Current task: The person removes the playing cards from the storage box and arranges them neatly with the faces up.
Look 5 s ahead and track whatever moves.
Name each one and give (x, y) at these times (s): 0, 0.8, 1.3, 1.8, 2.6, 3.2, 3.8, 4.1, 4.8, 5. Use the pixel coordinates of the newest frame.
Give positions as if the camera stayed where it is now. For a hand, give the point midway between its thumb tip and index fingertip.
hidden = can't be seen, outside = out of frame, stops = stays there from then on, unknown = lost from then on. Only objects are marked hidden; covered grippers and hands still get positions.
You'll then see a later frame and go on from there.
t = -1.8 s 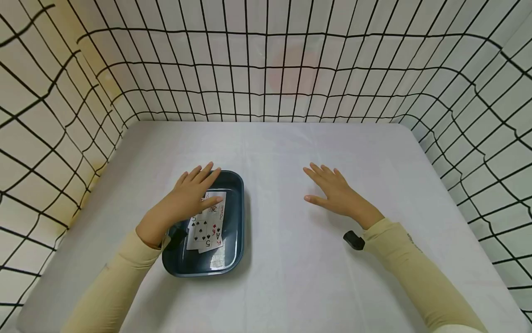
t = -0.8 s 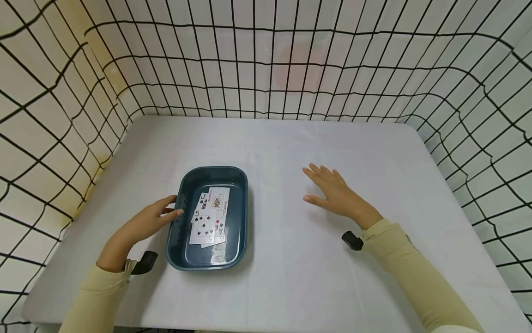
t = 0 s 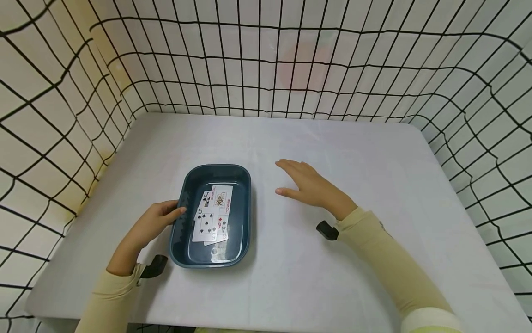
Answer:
five of spades card: (206, 225) (206, 225) (203, 224) (205, 222) (213, 198) (269, 179) (275, 193) stops
right hand: (280, 177) (199, 185) (201, 210) (208, 212) (212, 184) (269, 167) (276, 182) stops

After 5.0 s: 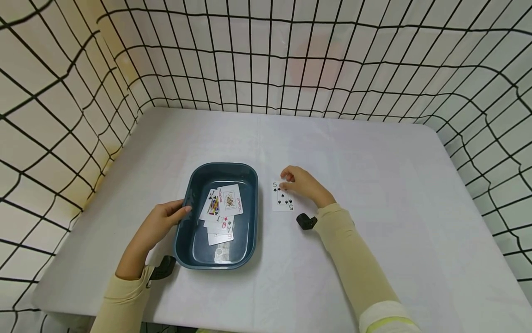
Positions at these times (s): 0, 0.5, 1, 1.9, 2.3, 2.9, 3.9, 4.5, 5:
joker card: (230, 200) (230, 200) (230, 200) (228, 205) (225, 202) (221, 205) (266, 182) (310, 196) (308, 197)
right hand: (284, 182) (280, 171) (252, 162) (217, 191) (224, 195) (220, 195) (265, 168) (309, 182) (307, 186)

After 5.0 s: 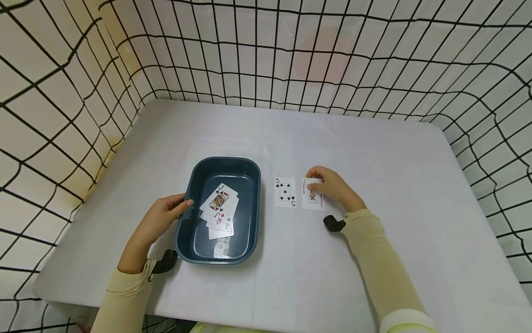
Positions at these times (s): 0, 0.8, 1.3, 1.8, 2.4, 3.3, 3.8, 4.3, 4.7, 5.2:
jack of clubs card: (219, 201) (219, 201) (219, 201) (219, 201) (219, 201) (219, 198) (216, 191) (251, 173) (305, 177) (338, 191)
right hand: (311, 183) (311, 180) (298, 165) (254, 158) (212, 178) (228, 192) (219, 176) (252, 158) (306, 163) (338, 180)

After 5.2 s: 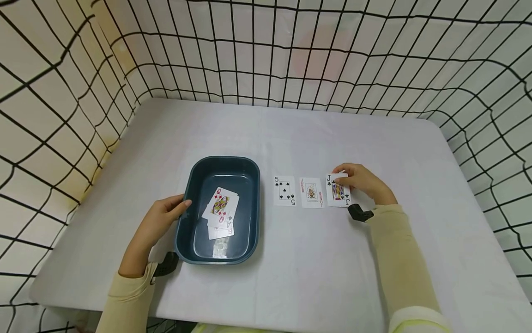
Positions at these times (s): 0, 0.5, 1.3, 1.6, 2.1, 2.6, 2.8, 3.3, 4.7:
queen of diamonds card: (220, 205) (220, 205) (220, 205) (220, 205) (220, 205) (220, 205) (213, 211) (213, 203) (285, 224)
right hand: (337, 178) (338, 181) (316, 163) (290, 157) (237, 162) (212, 181) (216, 193) (224, 195) (290, 210)

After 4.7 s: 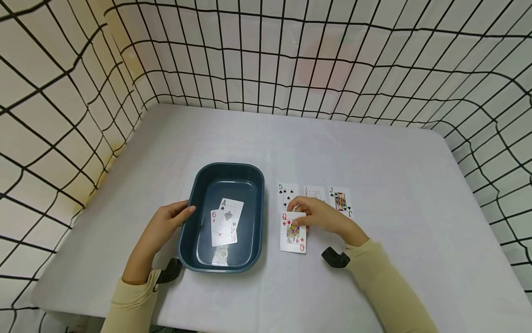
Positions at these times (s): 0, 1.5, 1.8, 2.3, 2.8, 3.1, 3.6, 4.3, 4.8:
ace of spades card: (229, 216) (229, 216) (229, 216) (229, 216) (228, 217) (223, 216) (253, 201) (319, 234) (319, 237)
right hand: (294, 218) (275, 197) (249, 184) (223, 192) (232, 212) (228, 203) (254, 185) (321, 220) (323, 225)

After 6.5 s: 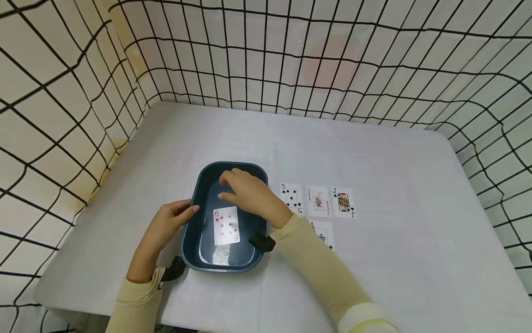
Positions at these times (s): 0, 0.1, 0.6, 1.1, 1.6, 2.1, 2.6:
six of diamonds card: (226, 226) (226, 226) (225, 226) (226, 222) (225, 211) (276, 201) (336, 227)
right hand: (224, 191) (220, 193) (219, 220) (231, 213) (225, 196) (276, 185) (335, 210)

